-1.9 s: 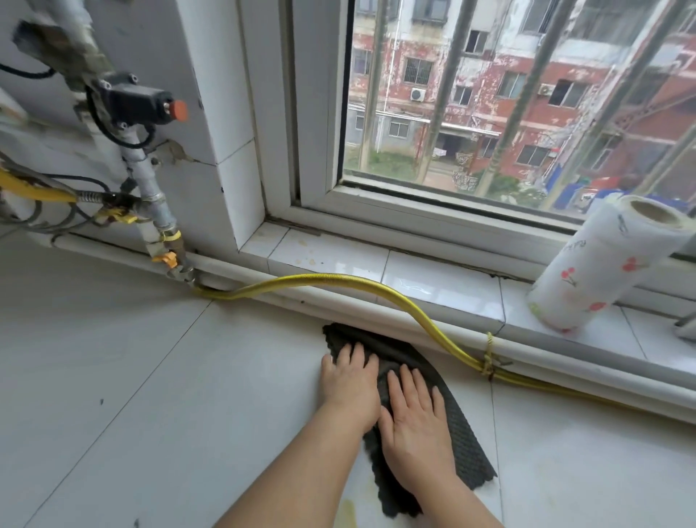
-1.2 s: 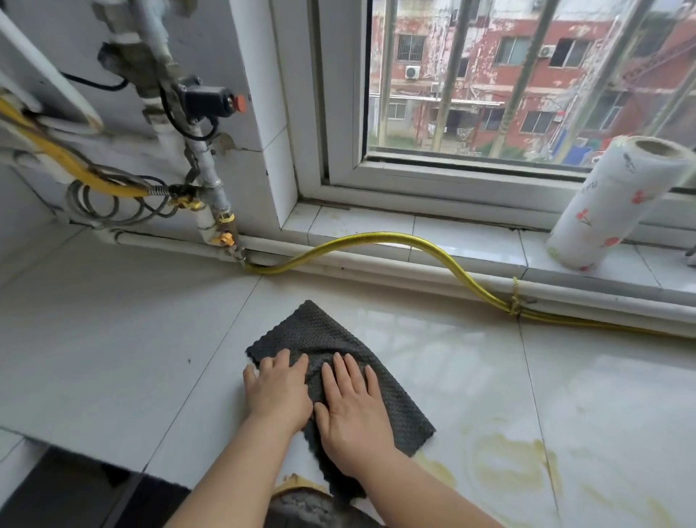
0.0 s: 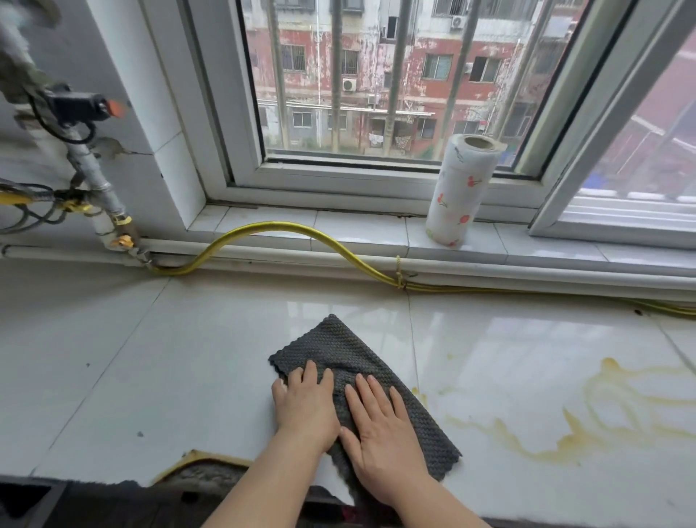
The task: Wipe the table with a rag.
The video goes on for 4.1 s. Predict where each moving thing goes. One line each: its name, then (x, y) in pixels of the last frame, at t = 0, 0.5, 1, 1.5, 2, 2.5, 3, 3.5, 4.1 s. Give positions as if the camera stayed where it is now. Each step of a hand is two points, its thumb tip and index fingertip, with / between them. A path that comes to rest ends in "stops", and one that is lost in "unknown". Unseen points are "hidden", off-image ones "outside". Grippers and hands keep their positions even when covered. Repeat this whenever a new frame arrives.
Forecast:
dark gray rag: (364, 403) (442, 400) (448, 380) (452, 363) (430, 368) (493, 412) (540, 424) (527, 416) (592, 416)
left hand: (331, 404)/(329, 358) (406, 390)/(400, 347) (405, 363)/(411, 327) (413, 336)/(422, 304) (400, 339)/(390, 326) (397, 382)/(369, 351) (415, 395)/(384, 362) stops
right hand: (345, 418)/(353, 402) (421, 405)/(424, 385) (424, 380)/(423, 375) (428, 351)/(435, 350) (415, 378)/(425, 363) (481, 430)/(484, 399) (520, 447)/(525, 415) (511, 433)/(512, 409) (618, 414)/(606, 411)

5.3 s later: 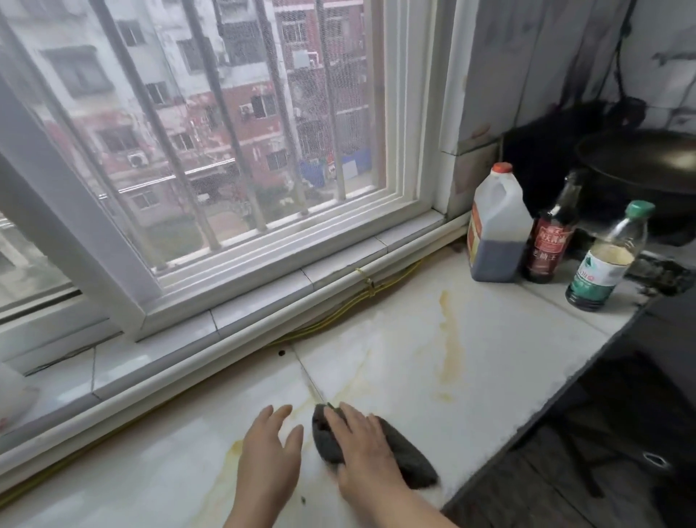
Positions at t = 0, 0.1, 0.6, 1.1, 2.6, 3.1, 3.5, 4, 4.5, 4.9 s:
dark gray rag: (372, 444) (371, 429) (403, 395) (479, 359) (454, 287) (438, 272) (394, 303) (433, 267) (496, 290) (413, 296)
left hand: (295, 424)/(287, 401) (300, 413)/(293, 390) (291, 396)/(290, 376) (295, 385)/(293, 367) (344, 356)/(337, 344) (342, 332)/(335, 323) (348, 335)/(342, 334) (368, 318)/(356, 307) (372, 331)/(363, 323) (336, 342)/(329, 331)
right hand: (335, 483)/(328, 413) (361, 429)/(348, 376) (396, 400)/(399, 360) (471, 370)/(485, 340) (454, 298)/(455, 271) (443, 286)/(444, 261) (409, 313)/(390, 288) (439, 278)/(440, 252) (506, 314)/(500, 285) (425, 312)/(416, 287)

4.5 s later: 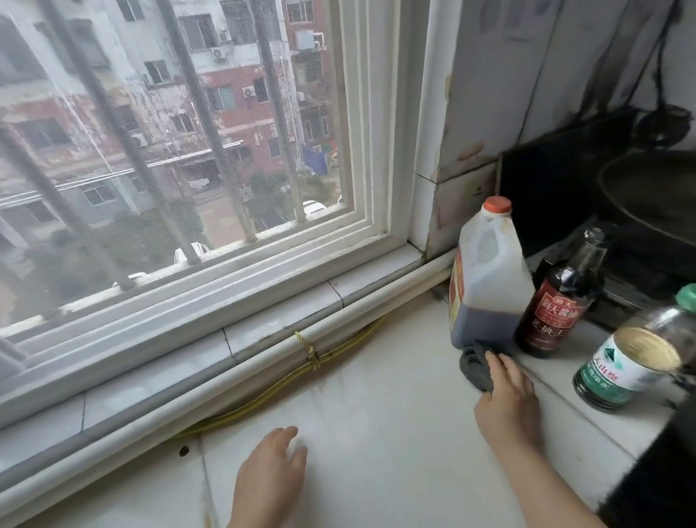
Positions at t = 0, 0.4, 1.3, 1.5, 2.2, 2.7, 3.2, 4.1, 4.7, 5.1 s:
dark gray rag: (481, 368) (367, 376) (187, 458) outside (199, 472) outside outside (112, 506) outside outside
left hand: (300, 437)/(295, 415) (239, 467)/(238, 441) outside outside outside outside outside outside outside outside
right hand: (492, 406)/(487, 361) (380, 403)/(373, 361) (200, 473)/(193, 428) (152, 523)/(104, 519) (210, 502)/(208, 448) outside/(244, 522) outside (127, 522)/(117, 471) outside/(134, 503) outside

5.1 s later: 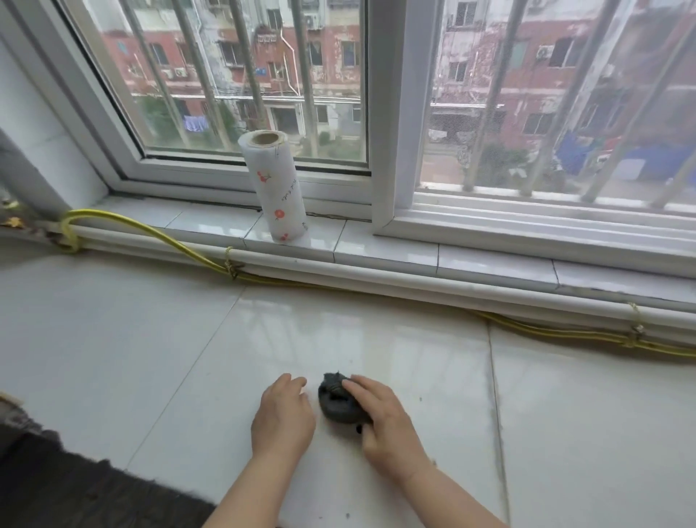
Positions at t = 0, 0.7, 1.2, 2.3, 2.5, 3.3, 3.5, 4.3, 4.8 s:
dark gray rag: (345, 402) (405, 423) (352, 438) (313, 470) (348, 416) (380, 412) (333, 447) (173, 447) (146, 427)
left hand: (296, 390)/(301, 374) (244, 480)/(254, 448) (242, 491)/(248, 458) outside outside/(282, 525) outside (229, 522)/(257, 503) outside/(85, 524) (12, 519)/(48, 504)
right hand: (371, 422)/(346, 380) (410, 459)/(418, 407) (365, 467)/(361, 414) (331, 474)/(293, 446) (365, 430)/(339, 391) (399, 448)/(385, 401) (358, 470)/(335, 427) (185, 474)/(178, 427) (153, 454)/(157, 411)

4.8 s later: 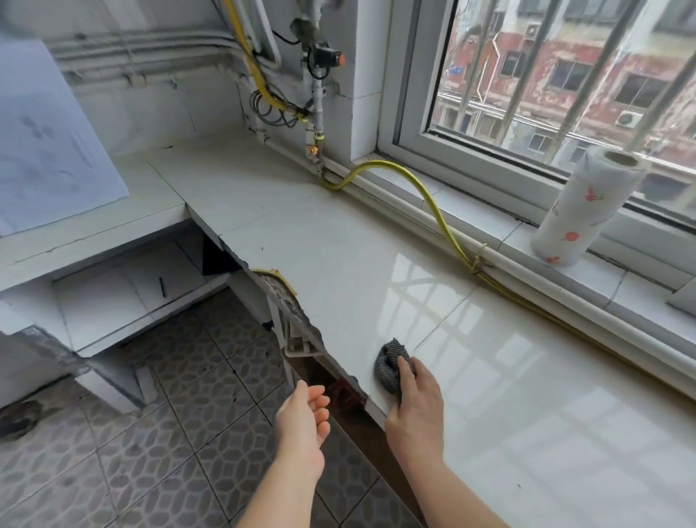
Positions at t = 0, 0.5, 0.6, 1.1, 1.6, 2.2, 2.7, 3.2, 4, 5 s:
dark gray rag: (393, 370) (393, 307) (405, 303) (267, 333) outside outside outside outside (13, 263) (45, 211)
left hand: (302, 384)/(322, 389) (289, 331)/(309, 335) (281, 333)/(302, 336) (176, 372)/(200, 366) outside unknown
right hand: (395, 398)/(403, 362) (401, 329)/(403, 298) (408, 324)/(414, 296) (276, 345)/(271, 316) outside outside outside outside (81, 249)/(67, 254) (72, 215)/(78, 199)

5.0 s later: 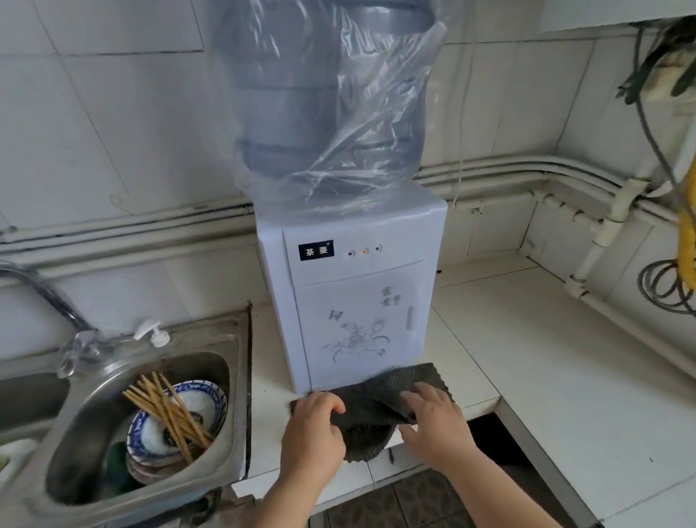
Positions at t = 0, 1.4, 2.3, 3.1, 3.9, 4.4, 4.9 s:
dark gray rag: (372, 408) (442, 385) hidden hidden hidden hidden hidden
left hand: (325, 419)/(343, 402) (666, 505)/(671, 471) outside unknown
right hand: (398, 420)/(397, 384) outside outside unknown

